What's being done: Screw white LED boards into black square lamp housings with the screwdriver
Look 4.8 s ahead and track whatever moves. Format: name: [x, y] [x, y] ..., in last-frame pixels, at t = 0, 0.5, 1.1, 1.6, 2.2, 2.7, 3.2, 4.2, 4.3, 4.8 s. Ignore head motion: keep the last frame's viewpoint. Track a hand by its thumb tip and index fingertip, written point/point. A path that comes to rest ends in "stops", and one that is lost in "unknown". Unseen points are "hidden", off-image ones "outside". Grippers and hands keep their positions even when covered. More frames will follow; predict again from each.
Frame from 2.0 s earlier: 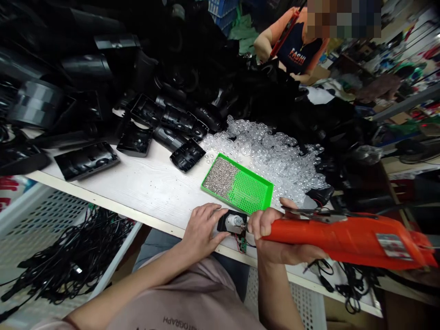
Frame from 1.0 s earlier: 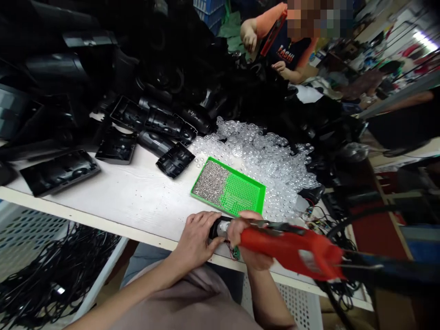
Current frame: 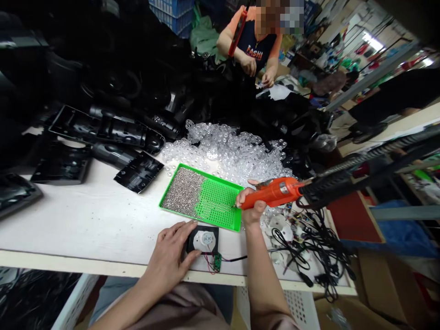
orange electric screwdriver: [272, 194] [304, 242] [233, 259] [217, 268] [250, 107] stops
black square lamp housing: [203, 240] [199, 241] [195, 242] [194, 243] [201, 250] [196, 242] [194, 241] [201, 244] [207, 241] [205, 239]
white LED board with black power cord: [204, 241] [204, 242] [201, 243] [199, 242] [203, 248] [201, 243] [201, 242] [208, 244] [233, 240] [222, 254]
left hand: [195, 248]/[196, 224] [198, 251]/[199, 226] [200, 254]/[199, 227] [197, 253]/[198, 228] [204, 272]/[196, 225] [198, 256]/[197, 228] [198, 257]/[199, 229] [198, 259]/[201, 230] [197, 258]/[201, 228] [237, 262]/[232, 261]
right hand: [260, 203]/[246, 183] [293, 262]/[253, 199] [223, 278]/[208, 222] [215, 275]/[199, 251] [223, 241]/[225, 221] [205, 241]/[203, 233] [205, 242]/[202, 237] [216, 242]/[212, 235] [241, 236]/[235, 228] [267, 263]/[261, 247]

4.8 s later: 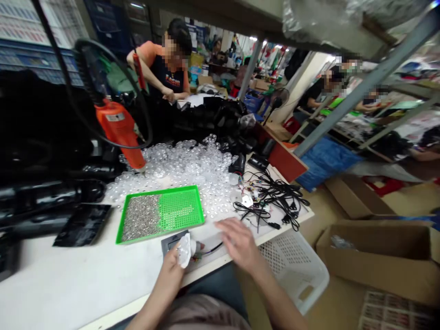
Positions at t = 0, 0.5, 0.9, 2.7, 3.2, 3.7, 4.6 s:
black square lamp housing: [172, 246] [172, 246] [172, 246] [172, 246] [173, 253] [172, 257] [169, 254]
white LED board with black power cord: [184, 250] [149, 255] outside hidden hidden hidden hidden
clear plastic lens: hidden hidden hidden hidden hidden [169, 243] [163, 255]
left hand: [196, 248]/[199, 251] [170, 247]/[180, 242] outside unknown
right hand: [223, 235]/[213, 226] [284, 202]/[279, 194] outside unknown

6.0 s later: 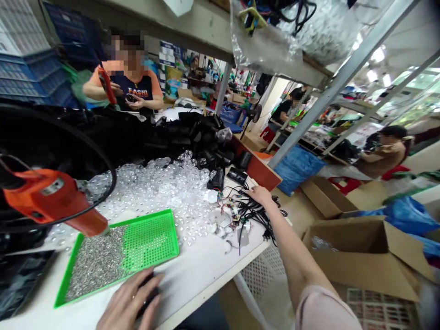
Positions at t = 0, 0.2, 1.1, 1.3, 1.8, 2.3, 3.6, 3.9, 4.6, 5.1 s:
black square lamp housing: hidden [129, 305] hidden hidden [133, 306] hidden [120, 314] [123, 312] [126, 310] [124, 314]
white LED board with black power cord: hidden hidden [232, 190] [236, 197] [194, 282] [162, 282] [129, 311] [132, 308] [136, 304] [135, 307]
right hand: [248, 190]/[253, 190] [247, 183]/[249, 184] [342, 54]/[334, 62] [358, 52]/[337, 59] [231, 218]/[224, 213] [168, 307]/[162, 271] [141, 327]/[130, 317] [143, 323]/[134, 313] [178, 319]/[184, 322] [161, 308]/[162, 293]

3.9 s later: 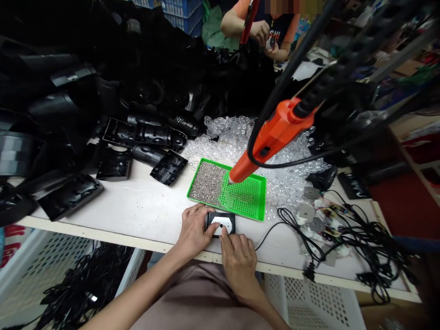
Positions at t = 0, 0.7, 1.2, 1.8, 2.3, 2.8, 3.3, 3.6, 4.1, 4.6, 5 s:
orange electric screwdriver: [271, 138] [271, 138] [271, 138] [271, 138] [271, 138] [271, 138] [329, 174] [310, 173] [293, 177] [323, 209] [293, 216]
left hand: [215, 223]/[215, 213] [217, 221]/[215, 211] [217, 222]/[216, 211] [212, 221]/[217, 210] [211, 221]/[217, 210] [216, 229]/[221, 213] [225, 230]/[226, 214] [227, 230]/[225, 212] [224, 226]/[225, 216] stops
right hand: [227, 240]/[224, 230] [258, 263]/[256, 266] [240, 242]/[243, 232] [223, 230]/[219, 218] [221, 228]/[215, 213] [245, 178]/[279, 140] [281, 183]/[294, 154] [288, 178]/[283, 159] [274, 184]/[265, 169] [310, 226]/[275, 180] [271, 233]/[248, 196]

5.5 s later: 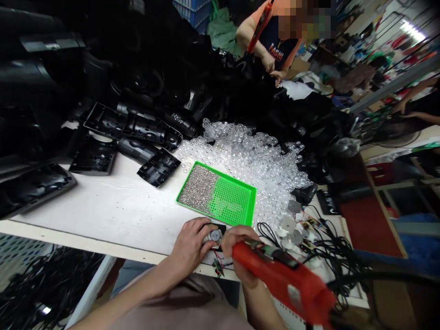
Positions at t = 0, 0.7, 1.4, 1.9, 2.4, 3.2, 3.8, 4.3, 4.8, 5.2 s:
orange electric screwdriver: [283, 280] [291, 203] [305, 245] [293, 248] [277, 267] [325, 251] [311, 260] [261, 231] [285, 215] [301, 205]
black square lamp housing: [216, 236] [216, 236] [216, 236] [217, 237] [216, 237] [211, 244] [210, 242] [208, 239] [205, 238] [216, 236]
left hand: [214, 238]/[217, 229] [216, 238]/[217, 227] [217, 240]/[217, 228] [218, 240]/[218, 228] [216, 239]/[218, 229] [215, 257]/[216, 251] [212, 259]/[207, 246] [211, 251]/[209, 226] [210, 248]/[209, 226] [214, 245]/[215, 222]
right hand: [261, 272]/[237, 235] [276, 210]/[265, 188] [289, 266]/[265, 211] [275, 270]/[256, 217] [246, 268]/[230, 249] [324, 293]/[268, 223] [299, 304]/[250, 230] [239, 263]/[220, 220] unknown

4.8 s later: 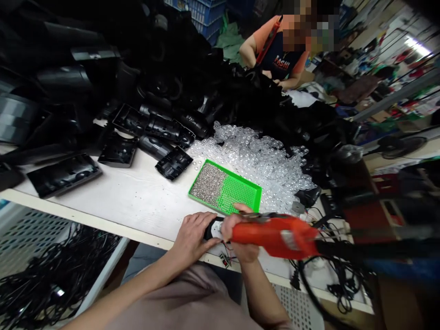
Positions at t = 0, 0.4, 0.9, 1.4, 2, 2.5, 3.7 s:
orange electric screwdriver: [291, 207] [305, 200] [292, 197] [311, 229] [279, 240] [275, 238] [259, 118]
black square lamp housing: [214, 228] [225, 227] [225, 227] [224, 230] [220, 229] [218, 228] [241, 237]
white LED board with black power cord: [218, 229] [227, 228] [226, 228] [226, 230] [224, 230] [222, 228] [218, 244]
left hand: [219, 237]/[219, 217] [222, 235]/[224, 214] [221, 235]/[222, 214] [225, 241]/[223, 215] [226, 240]/[224, 216] [224, 240]/[223, 216] [234, 245]/[231, 237]

